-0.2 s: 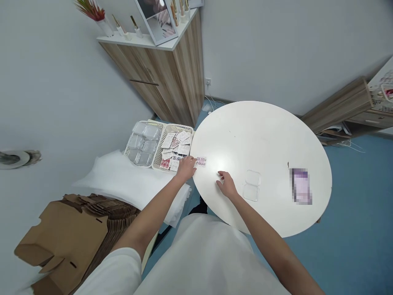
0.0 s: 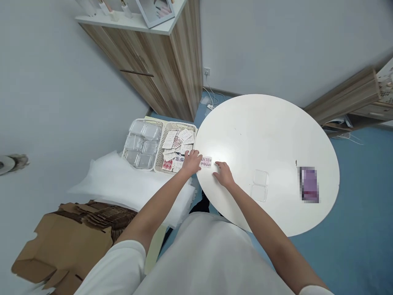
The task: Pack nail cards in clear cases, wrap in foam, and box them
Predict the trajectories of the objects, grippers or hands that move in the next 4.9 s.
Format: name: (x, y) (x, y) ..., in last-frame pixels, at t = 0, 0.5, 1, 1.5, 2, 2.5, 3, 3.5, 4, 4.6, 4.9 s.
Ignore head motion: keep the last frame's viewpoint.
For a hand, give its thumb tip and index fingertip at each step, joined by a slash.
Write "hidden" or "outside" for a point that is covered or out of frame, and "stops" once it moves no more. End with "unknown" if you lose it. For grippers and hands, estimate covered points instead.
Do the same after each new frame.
clear plastic hinged case: (260, 185) (260, 185) (260, 185) (260, 185) (260, 185) (260, 185) (260, 185) (261, 185) (259, 187) (278, 196) (287, 203)
card of pink press-on nails: (206, 161) (207, 162) (212, 165) (250, 188) (261, 197) (258, 192) (259, 191) (260, 191) (259, 194) (277, 203) (288, 211)
left hand: (201, 168)/(203, 159) (201, 168)/(203, 159) (206, 170)/(210, 159) (242, 195)/(247, 179) (255, 206)/(257, 190) (252, 199)/(255, 186) (252, 199)/(254, 185) (255, 200)/(253, 183) (254, 196)/(250, 188) (270, 203)/(265, 198) (281, 211)/(275, 204)
right hand: (215, 173)/(215, 163) (211, 169)/(211, 158) (216, 173)/(218, 160) (253, 197)/(256, 181) (264, 207)/(265, 193) (261, 201)/(263, 187) (262, 201)/(264, 187) (264, 202)/(266, 187) (268, 202)/(265, 192) (293, 208)/(286, 200) (303, 199)/(289, 192)

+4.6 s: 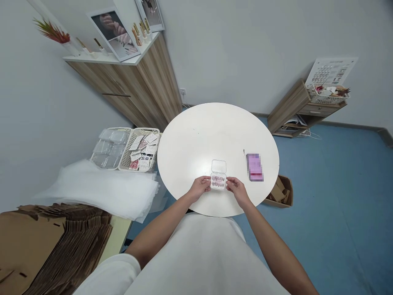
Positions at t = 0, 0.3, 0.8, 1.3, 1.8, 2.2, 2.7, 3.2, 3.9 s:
clear plastic hinged case: (219, 175) (224, 179) (226, 181) (227, 180) (227, 181) (226, 180) (210, 181) (180, 171) (169, 163)
card of pink press-on nails: (218, 181) (224, 185) (226, 182) (227, 181) (227, 181) (226, 180) (210, 181) (180, 171) (169, 164)
left hand: (212, 182)/(212, 180) (217, 185)/(217, 182) (220, 183)/(219, 180) (221, 183)/(220, 179) (222, 185)/(222, 187) (221, 184)/(221, 188) (207, 194)/(205, 173) (175, 180)/(176, 163) (167, 168)/(165, 160)
right hand: (228, 182)/(227, 179) (234, 173)/(229, 171) (237, 176)/(231, 173) (237, 179)/(233, 170) (235, 184)/(232, 183) (233, 184)/(231, 183) (217, 183)/(215, 183) (183, 179)/(186, 163) (172, 169)/(175, 157)

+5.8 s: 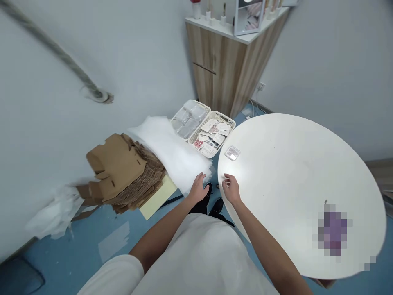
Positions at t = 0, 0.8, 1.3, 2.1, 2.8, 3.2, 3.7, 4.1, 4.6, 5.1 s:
white foam wrapping sheet: hidden (182, 164) (182, 166) (182, 167) (248, 184) (268, 202) (270, 197) stops
left hand: (208, 185)/(207, 175) (184, 176)/(181, 165) (176, 168)/(176, 162) (178, 167)/(179, 166) (231, 185)/(229, 178) (251, 197)/(250, 191) (256, 207)/(262, 197) (255, 206)/(261, 194) (241, 178)/(241, 165) (225, 160)/(225, 149)
right hand: (224, 182)/(224, 175) (185, 170)/(185, 159) (178, 173)/(173, 164) (187, 158)/(184, 154) (267, 208)/(268, 200) (285, 228)/(283, 218) (275, 225)/(280, 215) (275, 223)/(279, 213) (255, 191)/(257, 182) (237, 164)/(240, 156)

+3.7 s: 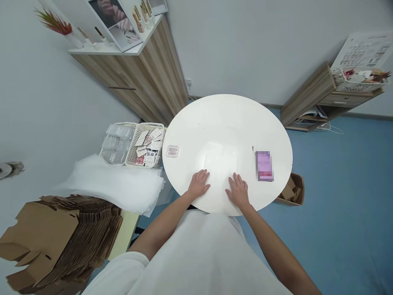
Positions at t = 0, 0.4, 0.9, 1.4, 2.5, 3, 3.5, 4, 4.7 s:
clear plastic hinged case: (173, 151) (173, 151) (173, 151) (173, 152) (213, 171) (219, 179) stops
card of pink press-on nails: (173, 151) (173, 151) (173, 151) (172, 152) (213, 171) (219, 180) stops
left hand: (208, 184)/(210, 173) (208, 184)/(210, 171) (185, 168)/(182, 158) (169, 161)/(167, 151) (204, 180)/(206, 168) (210, 189)/(213, 177) (209, 191)/(213, 180) (211, 201)/(214, 184) (212, 195)/(217, 183)
right hand: (229, 189)/(229, 178) (228, 187)/(230, 177) (198, 172)/(199, 164) (177, 159)/(179, 151) (220, 183)/(219, 172) (228, 192)/(225, 180) (226, 194)/(224, 184) (223, 202)/(221, 186) (225, 190)/(223, 188)

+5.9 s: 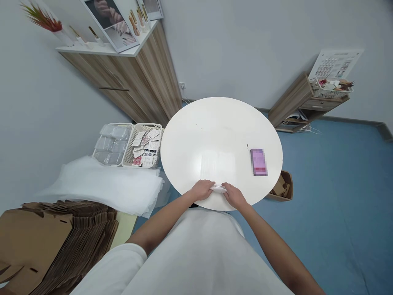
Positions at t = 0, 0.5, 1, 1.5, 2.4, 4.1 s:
left hand: (211, 190)/(216, 185) (203, 169)/(203, 163) (217, 186)/(223, 178) (214, 184)/(220, 178) (217, 190)/(222, 179) unknown
right hand: (226, 192)/(221, 187) (224, 176)/(223, 178) (222, 175)/(224, 179) (237, 170)/(236, 167) (225, 176)/(226, 175) (219, 184)/(217, 177)

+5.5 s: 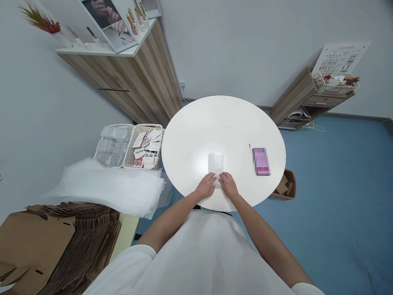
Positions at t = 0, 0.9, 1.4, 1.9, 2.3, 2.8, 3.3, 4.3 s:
white foam wrapping sheet: (216, 170) (217, 178) (216, 176) (215, 175) (217, 174) (216, 175) (190, 161) (171, 148)
left hand: (214, 187)/(218, 178) (216, 188)/(214, 186) (212, 175)/(209, 171) (211, 175)/(210, 174) (210, 176)/(209, 175) (209, 179)/(208, 177) (185, 168)/(185, 166) (173, 160)/(168, 152)
right hand: (221, 179)/(219, 175) (220, 188)/(219, 188) (221, 174)/(222, 175) (222, 177)/(220, 176) (222, 181)/(222, 174) (223, 178)/(223, 174) (196, 166)/(197, 162) (177, 156)/(183, 148)

